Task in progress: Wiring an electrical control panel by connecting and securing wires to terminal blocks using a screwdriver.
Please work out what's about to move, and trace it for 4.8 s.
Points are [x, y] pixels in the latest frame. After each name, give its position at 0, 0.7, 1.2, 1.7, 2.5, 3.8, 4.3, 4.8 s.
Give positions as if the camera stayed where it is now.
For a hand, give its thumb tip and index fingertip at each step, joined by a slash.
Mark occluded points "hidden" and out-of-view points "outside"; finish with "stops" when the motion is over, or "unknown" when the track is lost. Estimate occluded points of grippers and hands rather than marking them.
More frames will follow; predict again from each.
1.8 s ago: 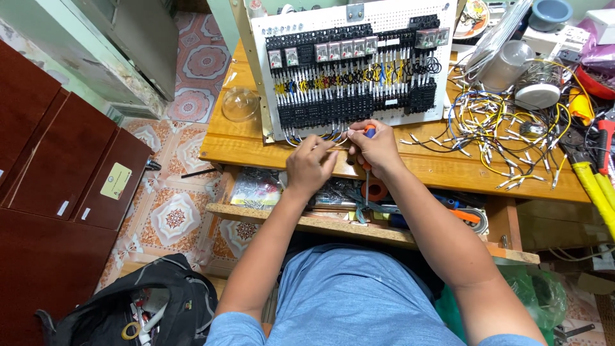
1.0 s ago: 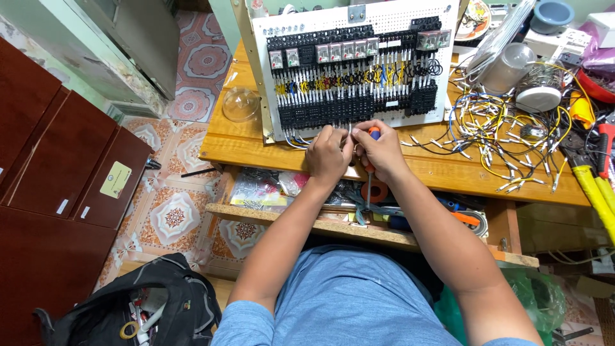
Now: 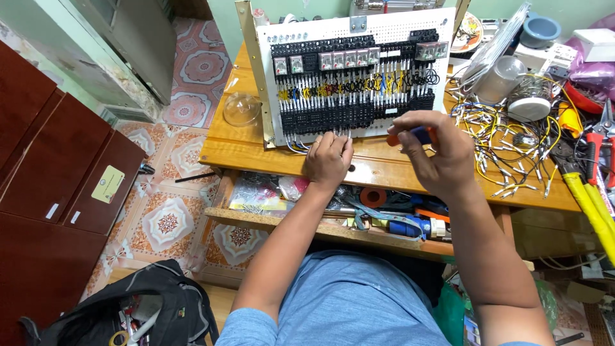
orange and blue screwdriver: [404, 137] [382, 138] [378, 140] [371, 142] [370, 140] [364, 140] stops
right hand: [394, 132]/[398, 123] [373, 136]/[373, 135] [366, 142]/[363, 139] [360, 147]/[352, 140] [364, 146]/[361, 142] [365, 151]/[363, 148] [362, 151]/[354, 148] [366, 156]/[358, 149]

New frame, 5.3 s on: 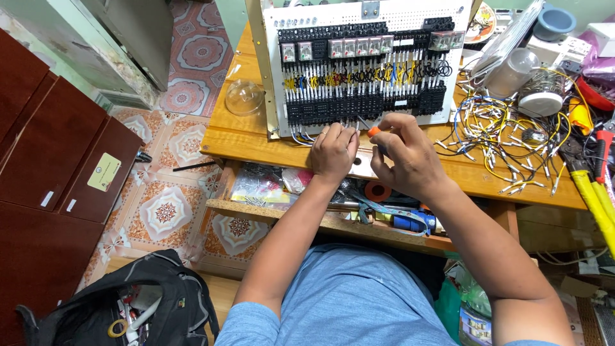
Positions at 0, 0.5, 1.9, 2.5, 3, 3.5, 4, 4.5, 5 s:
right hand: [379, 145]/[372, 137] [376, 147]/[371, 140] [375, 143]/[383, 129] [370, 144]/[380, 127] [370, 141]/[379, 121] stops

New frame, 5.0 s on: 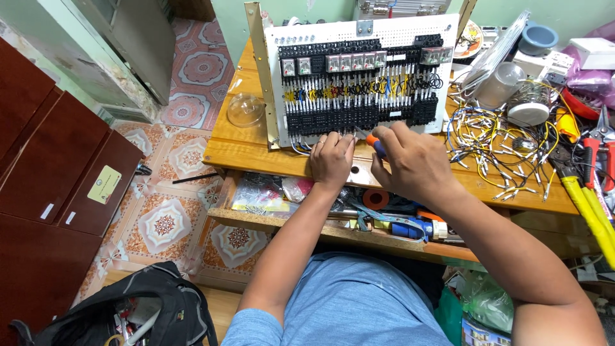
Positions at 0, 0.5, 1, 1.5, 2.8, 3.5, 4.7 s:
orange and blue screwdriver: [373, 140] [372, 143] [374, 142] [374, 141] [375, 143] [373, 140] [375, 173]
white jumper wire: [305, 155] [304, 154] [304, 155] [304, 154] [305, 155] [305, 153] [327, 155]
left hand: [354, 140]/[350, 139] [354, 141]/[350, 139] [353, 140]/[350, 139] [354, 141]/[350, 139] [354, 141]/[350, 139] [353, 140]/[350, 140] [313, 161]/[311, 149]
right hand: [373, 153]/[375, 131] [375, 153]/[378, 139] [373, 151]/[383, 140] [371, 155]/[379, 132] [374, 153]/[378, 133] [370, 149]/[379, 131] [359, 178]/[362, 170]

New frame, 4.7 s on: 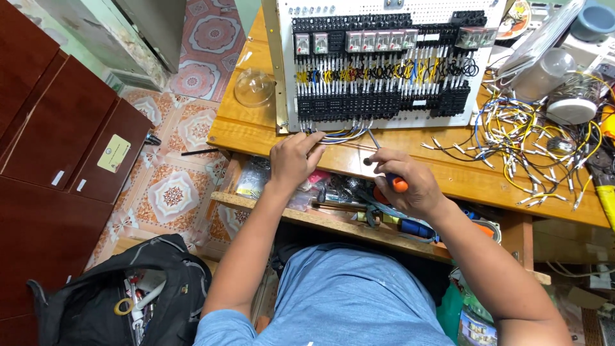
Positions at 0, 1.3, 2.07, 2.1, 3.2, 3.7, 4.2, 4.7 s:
orange and blue screwdriver: [390, 173] [383, 175] outside [612, 119] [583, 121] [381, 168] [368, 188] [370, 192]
yellow jumper wire: hidden hidden [578, 123] [572, 124] [531, 114] [384, 200] [346, 187] [345, 189]
left hand: [323, 149]/[322, 136] [323, 138]/[323, 135] [331, 143]/[329, 133] [331, 143]/[330, 132] [326, 143]/[324, 131] [371, 183]/[372, 176] [347, 165]/[347, 171] [340, 159]/[340, 165]
right hand: [371, 177]/[375, 169] [368, 181]/[372, 172] [593, 116]/[596, 117] [589, 117]/[588, 120] [546, 118]/[552, 117] [359, 187]/[367, 180] [347, 205]/[352, 200] [349, 211]/[354, 208]

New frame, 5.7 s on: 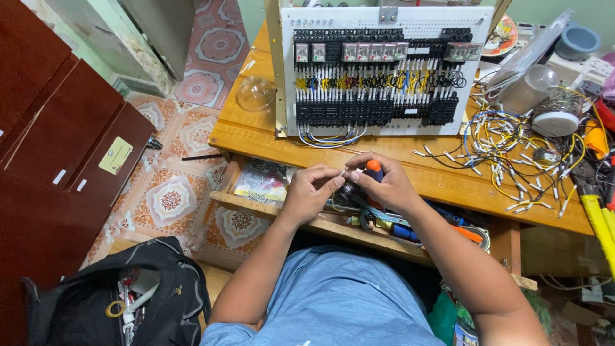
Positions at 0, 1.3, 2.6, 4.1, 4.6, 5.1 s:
orange and blue screwdriver: [374, 172] [375, 172] [372, 169] [338, 149] [321, 142] hidden
yellow jumper wire: [343, 179] [347, 183] [321, 174] [322, 171] [322, 171] hidden
left hand: [345, 177]/[346, 171] [345, 178]/[344, 176] [313, 141]/[310, 148] [314, 139]/[311, 143] [316, 139]/[311, 144] [308, 141]/[306, 148]
right hand: [347, 176]/[346, 166] [352, 171]/[354, 171] [352, 169]/[354, 166] [334, 159]/[333, 151] [324, 156]/[320, 149] [296, 159]/[297, 153]

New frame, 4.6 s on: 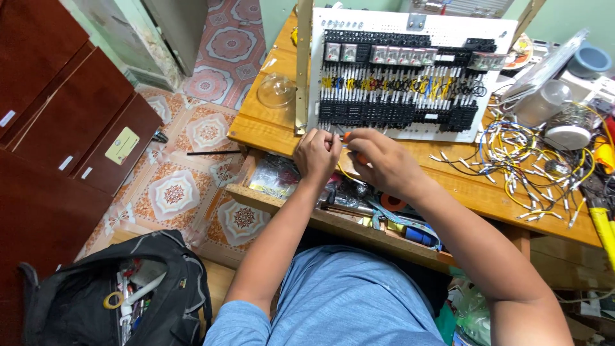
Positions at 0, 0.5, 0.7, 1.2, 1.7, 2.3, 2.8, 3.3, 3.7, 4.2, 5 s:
orange and blue screwdriver: [350, 139] hidden hidden hidden hidden [348, 140] [347, 140] [342, 140] [338, 139] [343, 135] [350, 154]
right hand: [351, 154]/[349, 146] [324, 154]/[325, 149] [322, 157]/[323, 150] [327, 153]/[324, 147] [331, 158]/[330, 150] [350, 150]/[337, 142] [348, 151]/[340, 144] [333, 164]/[331, 153] [334, 156]/[333, 141] [337, 149]/[340, 138] [336, 165]/[353, 153]

